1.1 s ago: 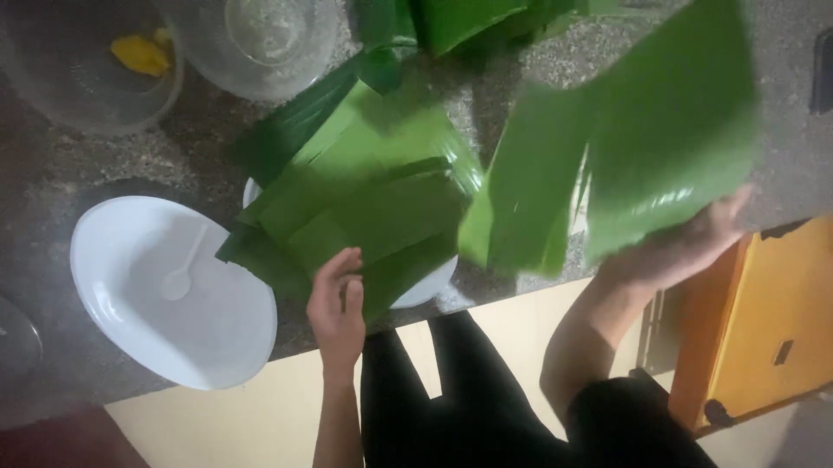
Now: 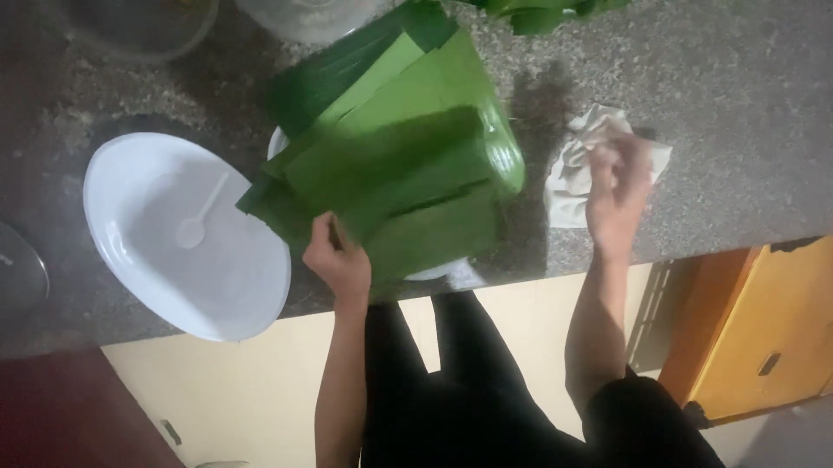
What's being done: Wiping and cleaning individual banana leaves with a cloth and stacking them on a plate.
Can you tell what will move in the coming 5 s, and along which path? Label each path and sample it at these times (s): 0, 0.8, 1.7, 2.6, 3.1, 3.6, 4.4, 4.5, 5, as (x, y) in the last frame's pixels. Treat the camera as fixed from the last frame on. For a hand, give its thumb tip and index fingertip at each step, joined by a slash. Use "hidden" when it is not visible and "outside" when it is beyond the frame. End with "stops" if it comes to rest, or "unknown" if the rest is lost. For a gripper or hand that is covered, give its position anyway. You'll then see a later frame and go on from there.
green banana leaf: (404, 182) (397, 183) (392, 189) (387, 185) (394, 187) (425, 204) (398, 163) (391, 167) (395, 171)
white wiping cloth: (592, 162) (341, 198) (471, 130) (484, 121) (437, 211) (546, 211) (493, 223) (423, 208) (385, 159)
left hand: (337, 213)/(346, 226) (320, 210)/(339, 219) (329, 203)/(343, 220) (329, 202)/(344, 217) (332, 201)/(346, 215) (392, 289)/(391, 288) (399, 232)/(366, 198) (390, 235)/(361, 206) (401, 249)/(372, 211)
right hand: (596, 145)/(600, 134) (340, 232)/(346, 221) (486, 141)/(491, 126) (493, 125)/(492, 105) (444, 225)/(440, 205) (560, 233)/(572, 220) (480, 268)/(490, 245) (413, 262)/(414, 245) (397, 201)/(391, 188)

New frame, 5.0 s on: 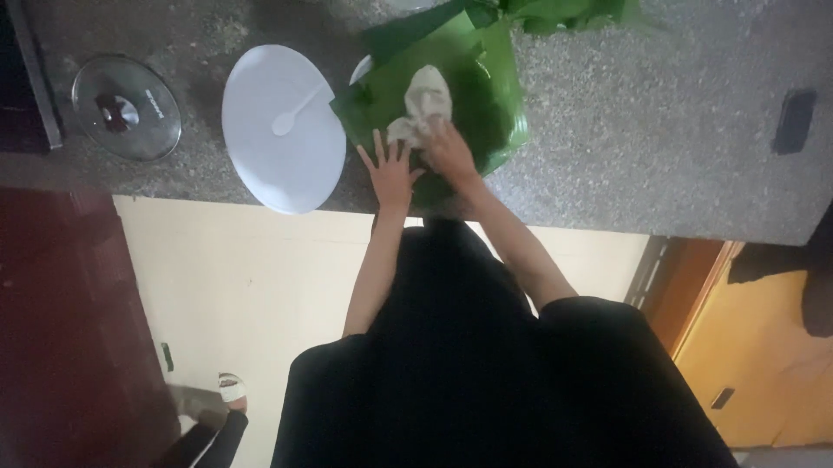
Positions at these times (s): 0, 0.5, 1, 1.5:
white wiping cloth: (423, 108) (491, 99) (457, 146) (548, 123)
right hand: (425, 142)/(423, 129) (478, 132)/(483, 111) (452, 173)/(445, 155) (560, 145)/(575, 136)

